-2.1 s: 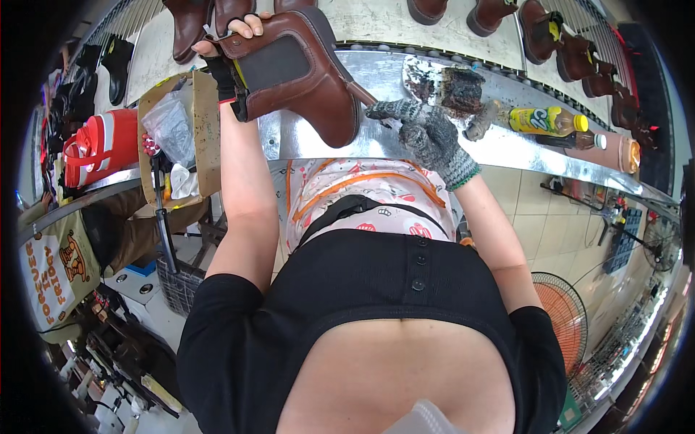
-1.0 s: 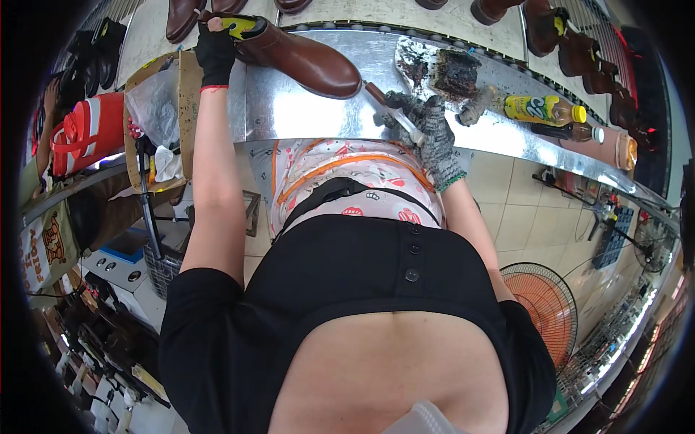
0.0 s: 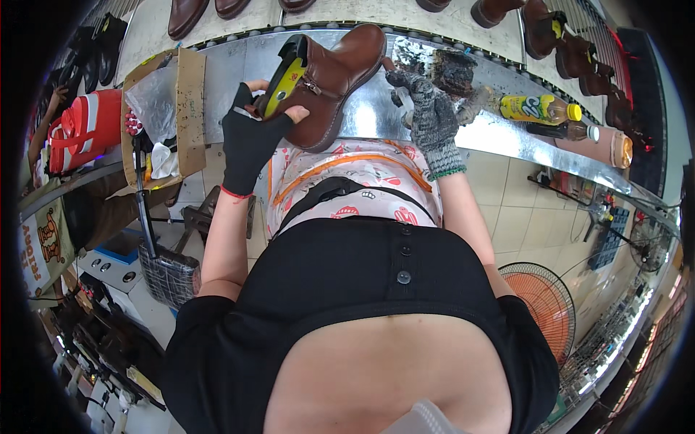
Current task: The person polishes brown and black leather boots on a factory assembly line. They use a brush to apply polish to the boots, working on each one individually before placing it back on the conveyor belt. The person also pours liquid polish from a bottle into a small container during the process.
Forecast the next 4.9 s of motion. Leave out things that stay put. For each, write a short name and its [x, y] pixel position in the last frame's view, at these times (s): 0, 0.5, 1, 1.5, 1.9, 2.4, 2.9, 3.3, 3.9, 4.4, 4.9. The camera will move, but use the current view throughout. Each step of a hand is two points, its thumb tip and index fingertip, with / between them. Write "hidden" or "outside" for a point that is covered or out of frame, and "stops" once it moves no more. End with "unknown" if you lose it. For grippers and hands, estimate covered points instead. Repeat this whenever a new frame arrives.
brown leather ankle boot: [323, 85] [331, 89] [323, 96] [329, 96] [338, 87] [339, 78] [338, 40] outside outside stops
syringe applicator with brown polish: [399, 85] [385, 91] [386, 123] [401, 141] [415, 154] [419, 162] [450, 123] [421, 108] [420, 109] [428, 110] [430, 109]
left hand: [301, 110]/[272, 89] [315, 125]/[287, 103] [296, 137]/[289, 120] [317, 138]/[307, 117] [329, 118]/[323, 106] [313, 97]/[319, 85] [293, 60]/[299, 51] outside [477, 31]/outside [477, 43]/outside [471, 34]/outside
right hand: [402, 90]/[391, 76] [396, 103]/[383, 93] [399, 117]/[378, 109] [411, 148]/[398, 132] [431, 183]/[414, 160] [422, 192]/[414, 164] [434, 129]/[454, 112] [403, 117]/[415, 108] [405, 117]/[421, 99] [415, 115]/[427, 103] [416, 113]/[422, 116]

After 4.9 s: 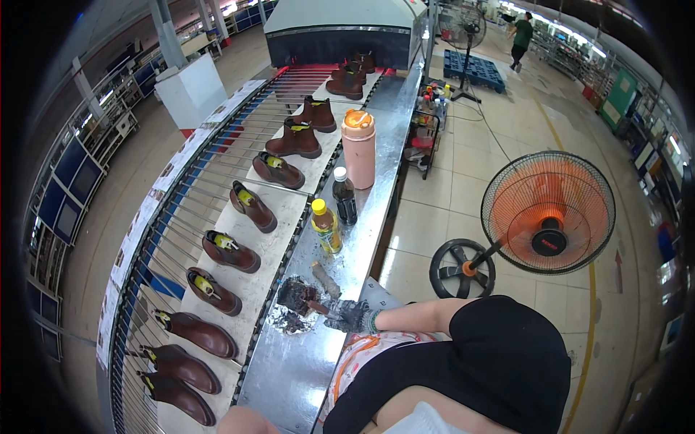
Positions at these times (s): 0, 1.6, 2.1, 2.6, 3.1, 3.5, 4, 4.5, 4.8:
brown leather ankle boot: [201, 333] [201, 333] [201, 333] [201, 333] [211, 331] [241, 365] [278, 382] [279, 384] [263, 385]
syringe applicator with brown polish: [326, 311] [335, 303] [338, 303] [338, 312] [332, 314] [336, 312] [337, 298] [338, 300] [342, 307]
right hand: [326, 325]/[331, 317] [335, 320]/[339, 314] [340, 321]/[334, 310] [338, 324]/[326, 310] [335, 325]/[319, 309] [336, 324]/[328, 313] [337, 318]/[333, 306] [339, 317]/[336, 307] [346, 320]/[340, 303]

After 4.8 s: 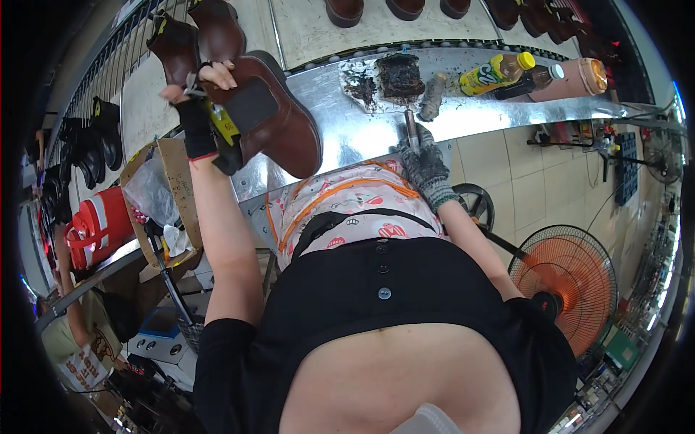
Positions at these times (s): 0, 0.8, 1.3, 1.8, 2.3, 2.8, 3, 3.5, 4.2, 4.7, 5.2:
brown leather ankle boot: [266, 117] [263, 121] [275, 127] [279, 128] [280, 129] [275, 129] [270, 128] [250, 118] [244, 115] [249, 112] [255, 112]
syringe applicator with brown polish: [412, 130] [425, 130] [413, 112] [382, 110] [376, 104] [373, 100] [361, 96] [320, 103] [312, 113] [338, 129] [352, 134]
left hand: [154, 102]/[224, 90] [148, 170]/[232, 130] [167, 181]/[256, 148] [173, 190]/[260, 153] [175, 191]/[263, 153] [175, 187]/[264, 150] [166, 173]/[254, 143] [145, 140]/[209, 121] [137, 115]/[187, 95] [148, 108]/[190, 89] [147, 100]/[193, 87]
right hand: [402, 144]/[412, 125] [427, 139]/[433, 115] [429, 148]/[418, 111] [407, 143]/[374, 120] [399, 150]/[377, 106] [408, 137]/[381, 99] [391, 131]/[366, 100] [345, 129]/[320, 106] [332, 123]/[314, 118] [346, 132]/[332, 128] [363, 145]/[345, 131]

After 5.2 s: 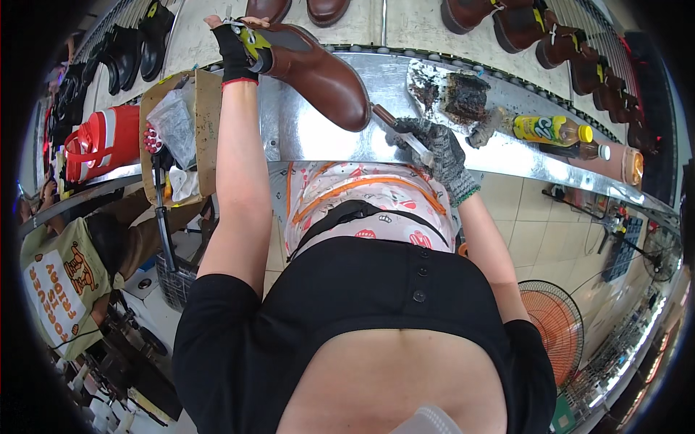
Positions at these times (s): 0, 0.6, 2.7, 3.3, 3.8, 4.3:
brown leather ankle boot: [312, 74] [314, 74] [346, 116] [349, 117] [350, 115] [364, 107]
syringe applicator with brown polish: [403, 133] [409, 136] [411, 148] [419, 154] [424, 163] [443, 184]
left hand: [202, 22]/[255, 25] [244, 31]/[243, 29] [323, 166]/[317, 140] [337, 172]/[326, 145] [348, 170]/[335, 138] [364, 153]/[353, 126]
right hand: [410, 147]/[398, 128] [455, 120]/[408, 125] [419, 140]/[401, 132] [434, 153]/[413, 141] [445, 159]/[420, 157] [461, 203]/[440, 183]

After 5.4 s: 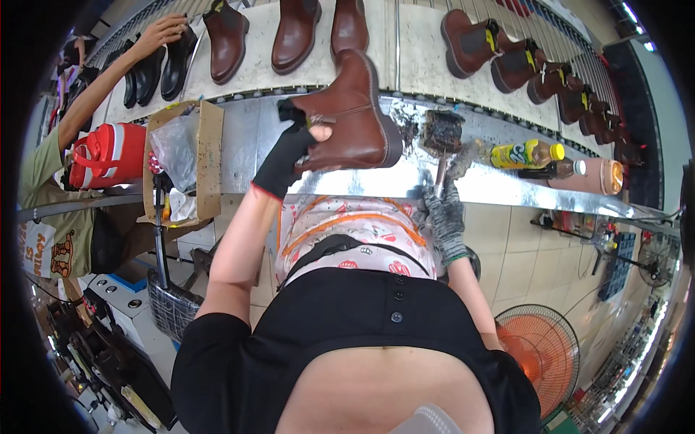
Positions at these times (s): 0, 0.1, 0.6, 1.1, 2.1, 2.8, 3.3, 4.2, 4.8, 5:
brown leather ankle boot: [347, 119] [362, 89] [415, 26] [421, 36] stops
brown leather ankle boot: [350, 26] [350, 26] [350, 26] [356, 19] [319, 122] [325, 138] [318, 122] [323, 128] [329, 138] [332, 144]
syringe applicator with brown polish: [441, 176] [439, 176] [436, 181] [437, 190] [438, 179] hidden hidden [452, 182] [462, 177] [462, 161]
left hand: [326, 130]/[334, 115] [343, 96]/[351, 87] [428, 32]/[407, 22] [369, 21]/[342, 16] [340, 124]/[312, 102] [334, 49]/[350, 71] [240, 83]/[299, 87] [199, 123]/[284, 129] [226, 129]/[309, 146] [234, 135]/[315, 152]
right hand: [427, 192]/[437, 177] [423, 189]/[431, 177] [422, 189]/[426, 177] [424, 195]/[427, 183] [423, 187]/[428, 174] [429, 183]/[443, 166] [434, 196]/[448, 174] [451, 192]/[461, 178] [466, 201]/[467, 181] [468, 201]/[468, 169]

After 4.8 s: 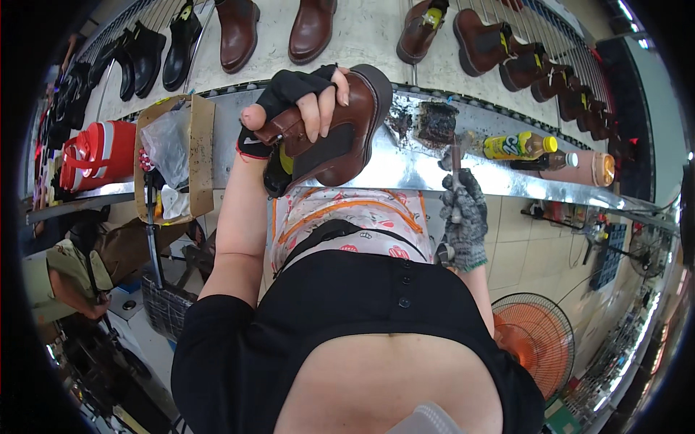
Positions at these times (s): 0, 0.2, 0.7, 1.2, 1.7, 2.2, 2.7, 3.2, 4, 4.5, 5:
brown leather ankle boot: [329, 130] [333, 137] [338, 138] [337, 136] [304, 116] [288, 109] [288, 108] [298, 107] [307, 113] [319, 136] [332, 142]
syringe applicator with brown polish: [456, 168] [458, 152] [435, 157] [428, 148] [383, 125] [356, 127] [366, 145] [379, 157] [406, 145] [401, 136] [391, 141]
left hand: [224, 123]/[308, 139] [234, 128]/[314, 145] [241, 135]/[316, 148] [237, 133]/[316, 146] [201, 83]/[274, 106] [188, 66]/[240, 63] [188, 62]/[231, 53] [201, 61]/[236, 54] [254, 86]/[231, 83] [295, 141]/[256, 128] [317, 174]/[281, 133]
right hand: [461, 192]/[461, 171] [465, 192]/[464, 160] [431, 215]/[429, 159] [433, 204]/[428, 151] [399, 169]/[381, 134] [375, 156]/[358, 135] [377, 156]/[364, 149] [397, 152]/[377, 149] [446, 128]/[416, 134] [404, 158]/[411, 129] [400, 146]/[387, 138]

